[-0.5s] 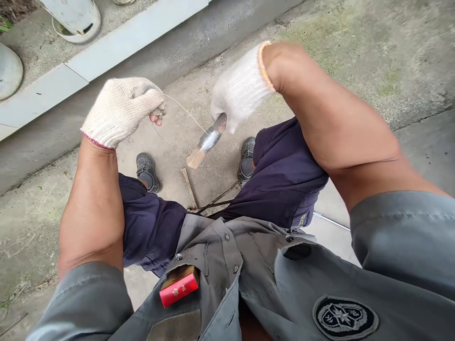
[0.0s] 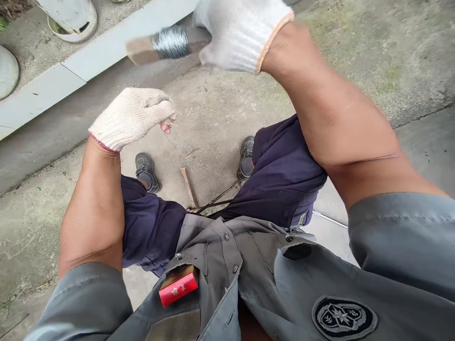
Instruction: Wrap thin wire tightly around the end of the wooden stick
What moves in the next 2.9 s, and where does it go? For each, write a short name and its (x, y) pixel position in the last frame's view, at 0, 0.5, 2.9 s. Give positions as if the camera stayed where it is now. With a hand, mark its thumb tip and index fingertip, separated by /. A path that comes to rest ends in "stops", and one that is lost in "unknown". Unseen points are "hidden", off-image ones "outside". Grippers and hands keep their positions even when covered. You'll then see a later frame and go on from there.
wooden stick with thick wire coil: (172, 43) (153, 82) (194, 7)
left hand: (171, 108)/(171, 126) (168, 105)/(170, 120) (199, 79)/(209, 76)
right hand: (208, 49)/(212, 39) (191, 94)/(204, 79) (229, 23)/(237, 40)

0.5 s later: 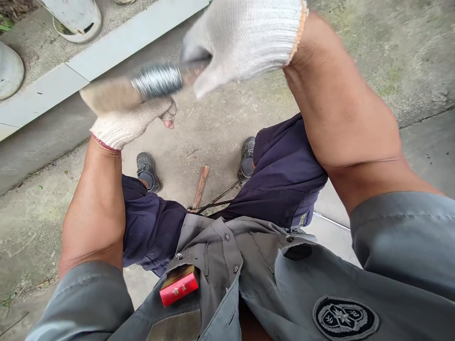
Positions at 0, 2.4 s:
wooden stick with thick wire coil: (156, 82) (197, 9)
left hand: (170, 105)/(172, 120) (202, 80)/(211, 77)
right hand: (193, 94)/(206, 79) (232, 24)/(240, 41)

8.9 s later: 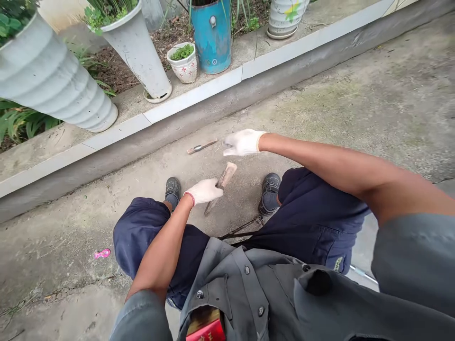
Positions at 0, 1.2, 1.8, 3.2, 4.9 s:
flat plain wooden stick: (220, 188) (204, 139) (222, 125) (230, 160) hidden
left hand: (220, 193)/(218, 193) (211, 158)/(206, 151) (199, 148)/(199, 155) (205, 142)/(206, 147) unknown
right hand: (224, 155)/(229, 150) (205, 153)/(220, 151) (227, 133)/(230, 128) (229, 140)/(241, 138) unknown

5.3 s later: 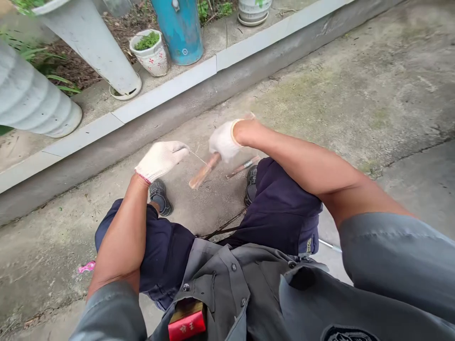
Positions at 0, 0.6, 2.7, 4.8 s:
flat plain wooden stick: hidden (206, 105) (216, 185) hidden
thin metal wire strand: (197, 156) (192, 135) hidden hidden
left hand: (187, 150)/(189, 156) (195, 154)/(198, 158) (168, 156)/(173, 159) (193, 178)/(195, 188)

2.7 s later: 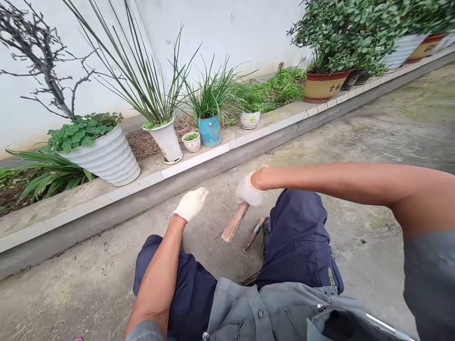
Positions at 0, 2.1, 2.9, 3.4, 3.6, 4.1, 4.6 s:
flat plain wooden stick: (242, 208) hidden hidden hidden (213, 183) (215, 170) (216, 159)
left hand: (207, 193)/(208, 197) (224, 207)/(224, 217) (217, 198)/(218, 205) (202, 180)/(203, 186) (210, 182)/(209, 190) (214, 183)/(214, 190) (220, 188)/(219, 194)

